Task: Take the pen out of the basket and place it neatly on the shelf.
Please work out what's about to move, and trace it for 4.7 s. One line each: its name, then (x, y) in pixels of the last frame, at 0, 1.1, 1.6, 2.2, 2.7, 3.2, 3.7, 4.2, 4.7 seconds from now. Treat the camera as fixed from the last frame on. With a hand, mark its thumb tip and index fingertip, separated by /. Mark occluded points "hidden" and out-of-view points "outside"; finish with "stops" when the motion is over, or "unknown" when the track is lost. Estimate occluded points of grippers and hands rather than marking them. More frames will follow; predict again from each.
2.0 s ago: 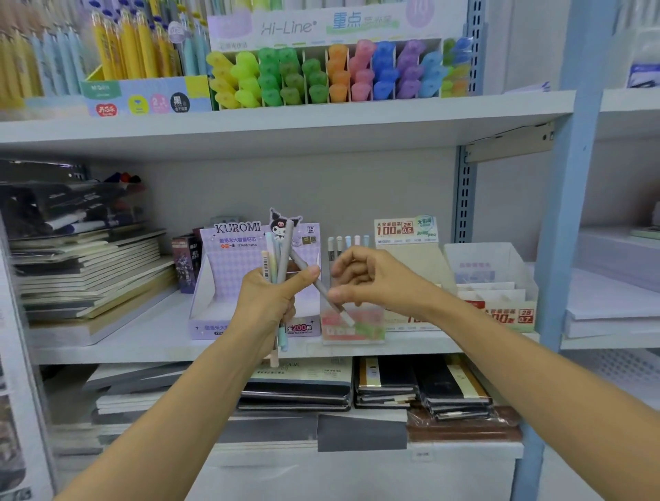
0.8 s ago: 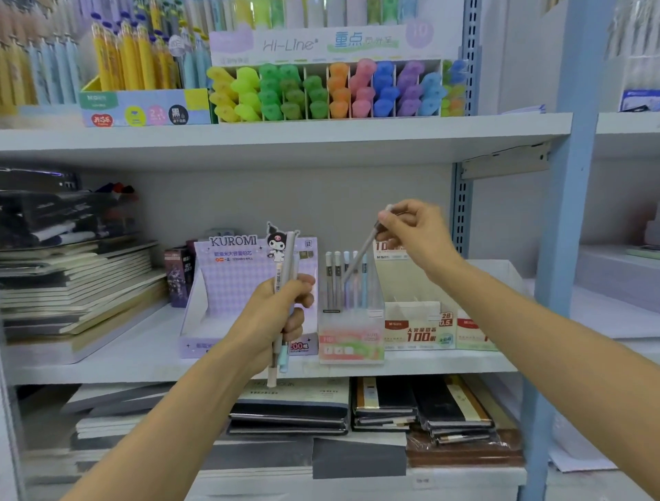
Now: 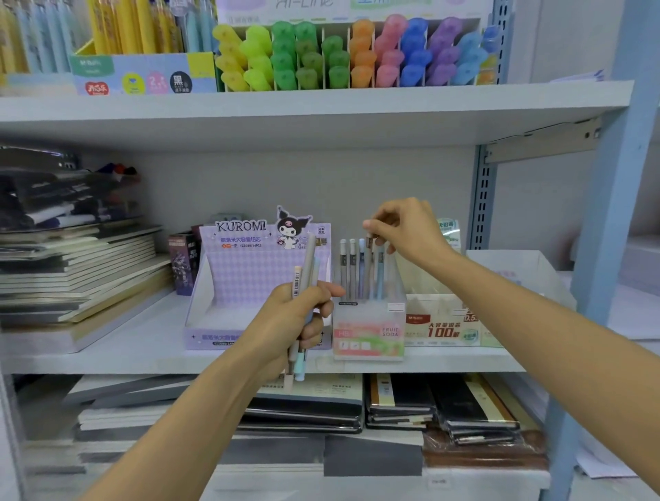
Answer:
gray pen: (306, 274) (330, 259) (365, 267) (376, 264) (379, 266) (376, 272) stops
blue-lilac gradient pen: hidden (283, 264) (305, 264) (321, 304) (321, 301) (325, 299) (344, 256) (355, 281) (400, 222)
mint-yellow gradient pen: (305, 320) (283, 293) (310, 295) (312, 295) (315, 293) (318, 297) (287, 289) (299, 266) (322, 280)
pale pink pen: (293, 326) (282, 318) (295, 316) (301, 321) (305, 325) (307, 334) (280, 326) (288, 305) (307, 314)
left hand: (326, 292)/(342, 296) (324, 254)/(319, 255) (349, 262)/(344, 271) (331, 271)/(349, 273) (334, 267)/(354, 266) (338, 279)/(359, 294) (321, 272)/(331, 281) (337, 258)/(340, 264) (322, 265)/(336, 273)
right hand: (365, 223)/(370, 228) (371, 294)/(368, 308) (359, 221)/(352, 216) (385, 234)/(379, 226) (387, 235)/(381, 230) (363, 224)/(361, 216) (403, 240)/(397, 246) (378, 242)/(362, 242) (414, 183)/(413, 183)

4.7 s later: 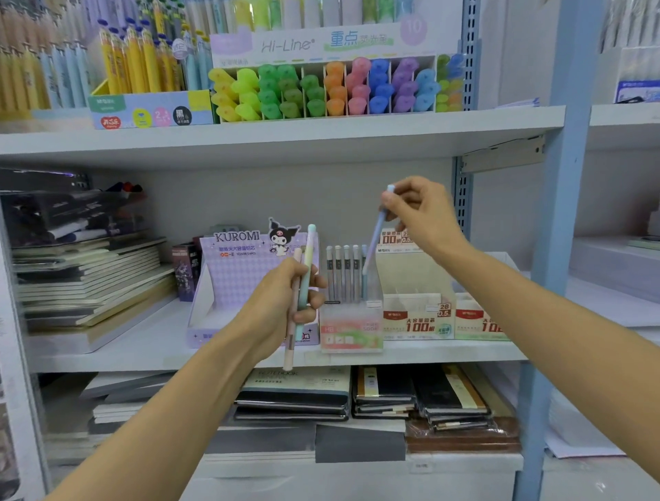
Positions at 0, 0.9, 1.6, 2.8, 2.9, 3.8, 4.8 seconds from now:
blue-lilac gradient pen: (377, 229) (364, 274) hidden (364, 282) stops
mint-yellow gradient pen: (305, 282) (316, 288) (322, 266) (341, 265) (339, 271) (330, 275) (330, 275)
pale pink pen: (293, 311) (296, 327) (270, 313) (279, 308) (280, 310) (309, 303) (351, 303)
left hand: (306, 269)/(317, 275) (312, 295)/(332, 291) (307, 278)/(308, 276) (283, 285)/(301, 291) (281, 304)/(297, 301) (312, 300)/(320, 302) (348, 279)/(349, 267)
right hand: (385, 196)/(384, 196) (361, 251)/(365, 248) (367, 266)/(369, 271) (351, 235)/(352, 235) (344, 245)/(345, 243) (330, 256)/(322, 239) (345, 254)/(335, 245)

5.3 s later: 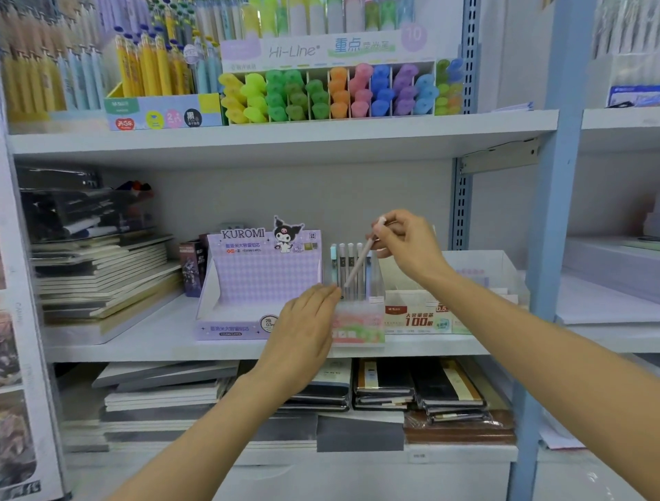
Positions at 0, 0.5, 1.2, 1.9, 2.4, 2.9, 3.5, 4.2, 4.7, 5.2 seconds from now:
pale pink pen: (362, 256) (347, 271) stops
purple-yellow gradient pen: hidden hidden hidden hidden hidden hidden hidden outside (363, 467) (365, 277)
mint-yellow gradient pen: hidden hidden hidden hidden hidden hidden hidden outside (355, 469) (328, 317)
blue-lilac gradient pen: hidden hidden hidden hidden hidden outside outside outside (337, 451) (308, 305)
lavender pen: hidden hidden hidden outside outside outside outside outside (325, 455) hidden
lavender pen: hidden hidden hidden outside outside outside outside outside (322, 453) hidden
gray pen: hidden hidden hidden hidden hidden outside outside outside (329, 444) (301, 294)
left hand: (325, 320)/(340, 281) (320, 325)/(340, 283) (313, 361)/(325, 347) outside outside outside outside outside (362, 476)/(352, 491) (338, 320)/(322, 333)
right hand: (380, 225)/(377, 226) (348, 249)/(347, 252) (366, 292)/(361, 284) outside outside outside outside outside (359, 431)/(348, 418) (378, 245)/(378, 238)

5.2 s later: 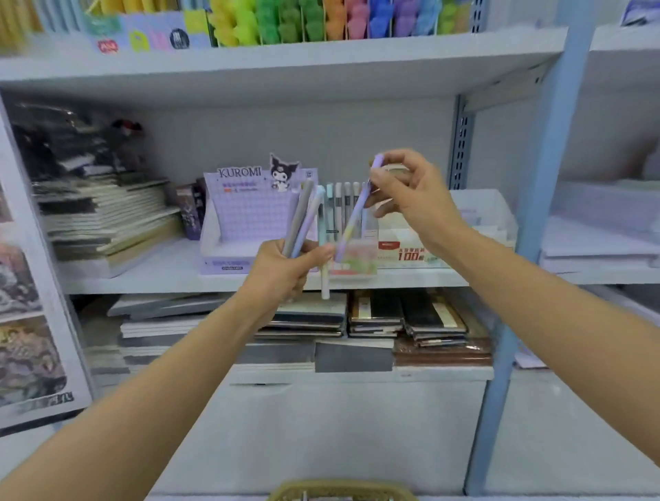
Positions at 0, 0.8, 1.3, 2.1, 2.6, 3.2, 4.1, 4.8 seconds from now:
mint-yellow gradient pen: (323, 243) (313, 227) (321, 227) (371, 186) (359, 206) stops
blue-lilac gradient pen: (304, 232) (297, 218) (304, 215) (307, 225) (308, 237) (319, 239) (332, 220) (383, 175)
lavender pen: hidden hidden hidden (310, 228) (313, 235) (305, 228) (292, 217) (323, 216)
lavender pen: hidden hidden hidden hidden hidden hidden (287, 217) (316, 214)
gray pen: (297, 222) (291, 208) (296, 207) (301, 209) (302, 215) (318, 217) (278, 202) (308, 203)
left hand: (332, 247)/(317, 259) (324, 232)/(305, 242) (330, 230)/(333, 244) (316, 207)/(323, 227) (315, 219)/(332, 231) (329, 223)/(340, 234) (325, 206)/(324, 210) (316, 214)/(320, 225)
right hand: (372, 174)/(372, 167) (354, 187)/(358, 181) (347, 181)/(348, 175) (380, 165)/(375, 160) (359, 188)/(361, 181) (352, 170)/(353, 173) (356, 243)/(358, 256) (397, 146)/(396, 143)

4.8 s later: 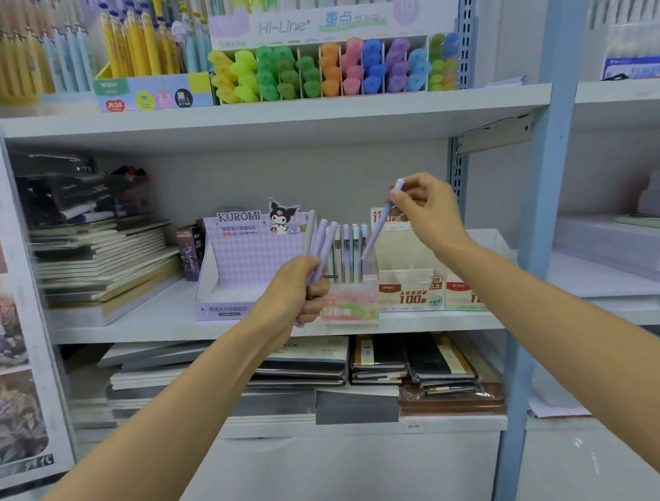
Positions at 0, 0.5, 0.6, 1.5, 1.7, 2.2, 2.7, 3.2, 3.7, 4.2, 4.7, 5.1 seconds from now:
blue-lilac gradient pen: (382, 220) (369, 249) (368, 249) (363, 255) stops
lavender pen: (322, 263) (318, 274) (320, 272) (332, 254) (315, 261) (340, 308) (350, 235) (332, 254) stops
lavender pen: (315, 261) (311, 276) (313, 274) (280, 263) (260, 250) (302, 255) (282, 269) (282, 270) (304, 271) (310, 263) (329, 294) (350, 216)
gray pen: (306, 251) (306, 261) (308, 260) (272, 262) (250, 248) (295, 252) (273, 267) (274, 269) (292, 271) (268, 255) (294, 255) (286, 258)
left hand: (314, 261)/(319, 272) (317, 272)/(332, 268) (318, 270)/(334, 267) (311, 274)/(308, 274) (297, 254)/(298, 254) (330, 277)/(326, 285) (287, 277)/(297, 272) (284, 275)/(298, 271) (300, 281)/(307, 283) (306, 270)/(304, 263) (327, 271)/(320, 270) (293, 260)/(309, 261)
right hand: (394, 193)/(393, 189) (366, 226)/(367, 224) (365, 225)/(367, 216) (372, 231)/(369, 231) (354, 280)/(352, 279) (311, 262)/(306, 267) (364, 202)/(364, 206) (333, 227)/(332, 228) (321, 221)/(317, 215) (346, 276)/(338, 266) (323, 244)/(322, 242) (366, 180)/(364, 180)

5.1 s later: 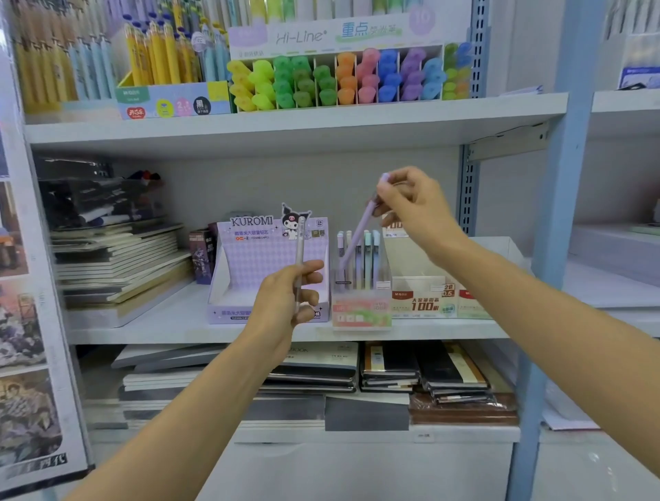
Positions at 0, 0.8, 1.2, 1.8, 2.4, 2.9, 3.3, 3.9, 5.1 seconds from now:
lavender pen: (363, 222) (353, 261) (351, 259) (349, 258) (349, 258) (349, 258) (349, 258) (349, 258) hidden
gray pen: (299, 263) (308, 279) (319, 283) (334, 276) (367, 226) (367, 259) (358, 262) (358, 261) hidden
left hand: (307, 266)/(323, 266) (309, 285)/(315, 278) (320, 291)/(325, 284) (330, 264)/(329, 263) (345, 292)/(338, 258) (350, 327)/(345, 268) (344, 321)/(345, 269) outside outside
right hand: (381, 187)/(379, 187) (354, 236)/(352, 231) (339, 240)/(330, 235) (352, 288)/(348, 295) (387, 193)/(387, 192) (369, 233)/(373, 235) (357, 241)/(357, 234) (366, 469)/(367, 474) outside

